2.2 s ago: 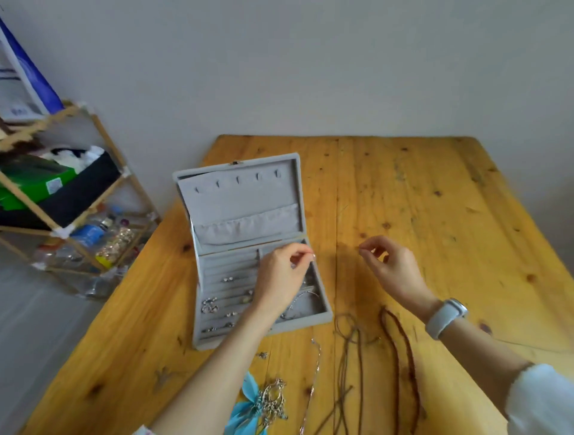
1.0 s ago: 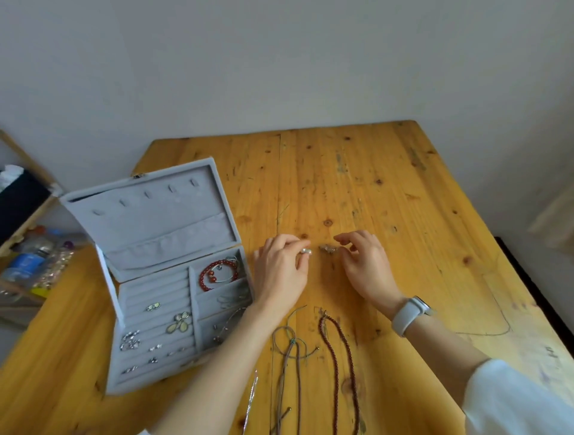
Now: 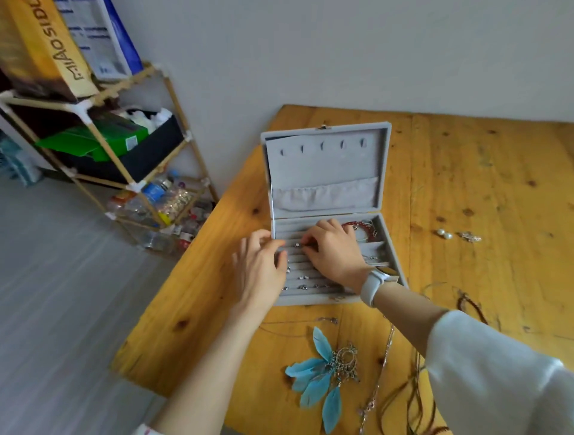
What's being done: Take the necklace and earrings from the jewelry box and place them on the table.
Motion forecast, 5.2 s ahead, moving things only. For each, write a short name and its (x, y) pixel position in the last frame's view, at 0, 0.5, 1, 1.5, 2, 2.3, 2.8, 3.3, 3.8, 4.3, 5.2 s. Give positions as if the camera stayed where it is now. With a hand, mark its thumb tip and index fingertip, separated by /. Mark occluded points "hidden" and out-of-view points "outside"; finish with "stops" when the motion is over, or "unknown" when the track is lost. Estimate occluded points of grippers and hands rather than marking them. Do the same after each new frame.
small crystal stud earring: (296, 245) (295, 245) (373, 243) (493, 242) (498, 241) stops
small crystal stud earring: (298, 245) (348, 236) (429, 252) (510, 245) stops
silver bow earring: (281, 266) (281, 266) (281, 266) (281, 266) (281, 266) (281, 266) (281, 266) (281, 266) (281, 266) (387, 274) (434, 250)
silver bow earring: (289, 266) (289, 266) (289, 266) (289, 266) (289, 266) (289, 266) (289, 266) (289, 266) (288, 267) (466, 247) (444, 253)
left hand: (282, 251)/(281, 241) (298, 244)/(296, 241) (368, 246)/(370, 242) (498, 235)/(492, 232) (502, 236)/(498, 230) (493, 232)/(492, 223) (353, 259)/(356, 254) (276, 264)/(279, 252) (277, 261)/(280, 258) (384, 272)/(390, 272) (433, 237)/(431, 236)
right hand: (304, 240)/(301, 234) (348, 239)/(347, 238) (426, 251)/(426, 251) (513, 248)/(508, 246) (509, 240)/(504, 238) (517, 245)/(512, 235) (408, 257)/(398, 252) (297, 252)/(289, 243) (292, 253)/(291, 251) (464, 244)/(466, 244) (453, 243)/(445, 241)

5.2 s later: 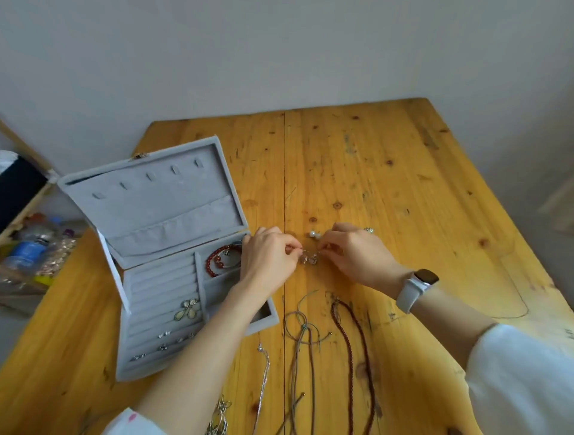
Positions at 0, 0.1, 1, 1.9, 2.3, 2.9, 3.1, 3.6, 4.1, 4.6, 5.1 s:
cream teardrop earring: (181, 311) (181, 311) (181, 311) (183, 309) (294, 323) (328, 265) (329, 258) stops
cream teardrop earring: (192, 309) (192, 309) (192, 309) (246, 283) (336, 298) (342, 262) (342, 258) stops
tiny silver stud earring: (167, 334) (167, 334) (167, 334) (167, 334) (167, 334) (167, 334) (167, 334) (167, 334) (167, 334) (170, 331) (200, 318)
left hand: (303, 243)/(303, 241) (299, 239)/(300, 237) (175, 308)/(183, 297) (186, 300)/(183, 304) (290, 309)/(290, 311) (333, 246)/(334, 250) (330, 235)/(333, 232) (215, 301)/(220, 289) (131, 350)/(135, 330) (144, 337)/(145, 323) (164, 330)/(167, 323)
right hand: (321, 245)/(316, 244) (318, 243)/(315, 240) (217, 286)/(208, 278) (257, 275)/(252, 278) (340, 281)/(334, 286) (344, 250)/(338, 249) (342, 243)/(338, 237) (262, 292)/(253, 287) (167, 331)/(161, 325) (170, 322)/(177, 322) (202, 313)/(200, 315)

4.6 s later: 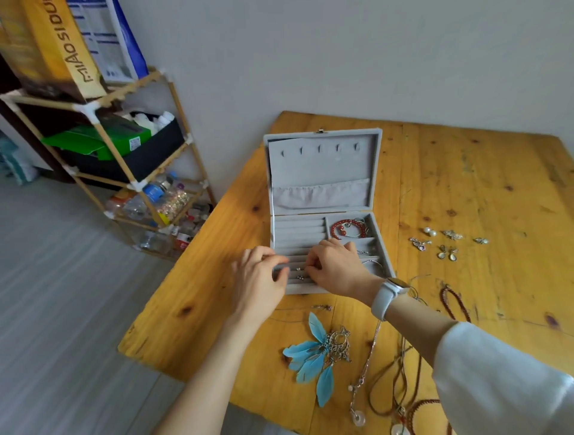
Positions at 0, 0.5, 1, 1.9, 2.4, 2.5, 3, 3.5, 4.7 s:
tiny silver stud earring: hidden (299, 269) (328, 264) (477, 254) stops
tiny silver stud earring: (305, 268) (338, 262) (375, 260) (485, 257) stops
tiny dark stud earring: hidden hidden hidden hidden hidden hidden hidden (286, 278) (401, 268)
left hand: (287, 265)/(286, 256) (302, 265)/(303, 262) (327, 259)/(331, 259) (480, 248)/(477, 244) (457, 248)/(460, 236) (420, 254)/(423, 246) (272, 276)/(274, 263) (273, 275)/(274, 261) (357, 267)/(355, 268)
right hand: (308, 261)/(310, 263) (338, 260)/(339, 261) (375, 262)/(374, 259) (488, 254)/(484, 253) (486, 247)/(477, 238) (451, 250)/(442, 242) (288, 268)/(279, 264) (287, 266)/(290, 269) (403, 267)/(402, 269)

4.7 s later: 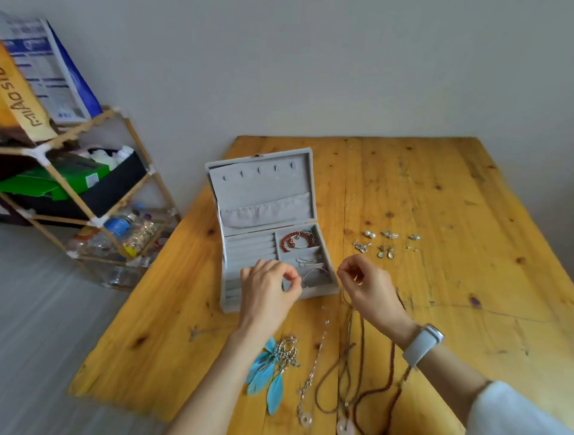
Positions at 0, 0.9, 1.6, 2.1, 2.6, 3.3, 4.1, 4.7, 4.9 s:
tiny dark stud earring: (299, 279) (364, 262) stops
tiny dark stud earring: (338, 272) (374, 262) stops
silver bead stud earring: hidden hidden hidden hidden (237, 291) (250, 291) (260, 290) (254, 292) (254, 291)
silver bead stud earring: hidden hidden hidden hidden (251, 291) (318, 265) (384, 270) (380, 274) (379, 275)
left hand: (298, 276)/(297, 277) (367, 255)/(365, 252) (231, 298)/(236, 292) (233, 296)/(236, 292) (236, 286)/(237, 280) (252, 288)/(253, 289) (260, 289)/(261, 287) (251, 290)/(256, 291) (251, 287)/(256, 290)
right hand: (339, 271)/(337, 272) (378, 256)/(372, 254) (267, 281)/(261, 276) (251, 285)/(254, 285) (249, 283)/(250, 281) (318, 263)/(317, 267) (384, 268)/(381, 267) (382, 277)/(381, 274) (381, 277)/(381, 274)

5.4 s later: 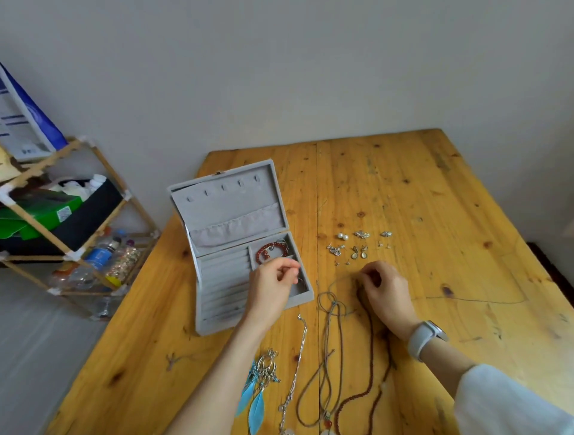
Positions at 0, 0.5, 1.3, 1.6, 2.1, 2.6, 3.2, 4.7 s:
silver bead stud earring: (298, 266) (368, 256) (365, 261) stops
silver bead stud earring: (361, 274) (381, 259) (372, 263) stops
small round stud earring: hidden (239, 307) hidden hidden hidden (241, 304) (296, 285) hidden
small round stud earring: (248, 304) (248, 304) hidden hidden (246, 303) (272, 285) (355, 274) hidden
left hand: (290, 270)/(297, 267) (366, 259)/(370, 249) (267, 286)/(272, 278) (217, 314)/(226, 305) (218, 307)/(224, 296) (243, 302)/(246, 298) (301, 282)/(299, 284) (352, 246)/(356, 247)
right hand: (364, 275)/(360, 272) (382, 261)/(378, 259) (334, 270)/(324, 263) (251, 299)/(241, 289) (252, 299)/(247, 302) (272, 282)/(270, 286) (358, 272)/(353, 273) (398, 253)/(388, 250)

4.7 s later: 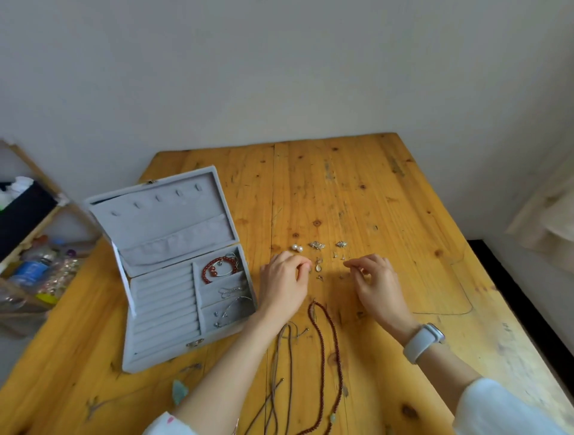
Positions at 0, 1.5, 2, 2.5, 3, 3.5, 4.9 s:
red bead bracelet: (219, 268) (259, 241) (352, 266) (386, 241) stops
pale cord bracelet with red beads: (223, 267) (224, 264) (233, 259) (315, 303) (383, 274) (406, 270) (385, 273)
left hand: (303, 261)/(309, 261) (220, 265)/(225, 259) (238, 251)/(240, 254) (307, 283)/(313, 282) (378, 263)/(384, 263) (386, 257)/(379, 258) (181, 314)/(175, 305)
right hand: (351, 266)/(341, 263) (265, 231)/(264, 229) (359, 253)/(357, 250) (402, 231)/(396, 227) (376, 289)/(370, 283) (419, 258)/(413, 261) (225, 278)/(228, 277)

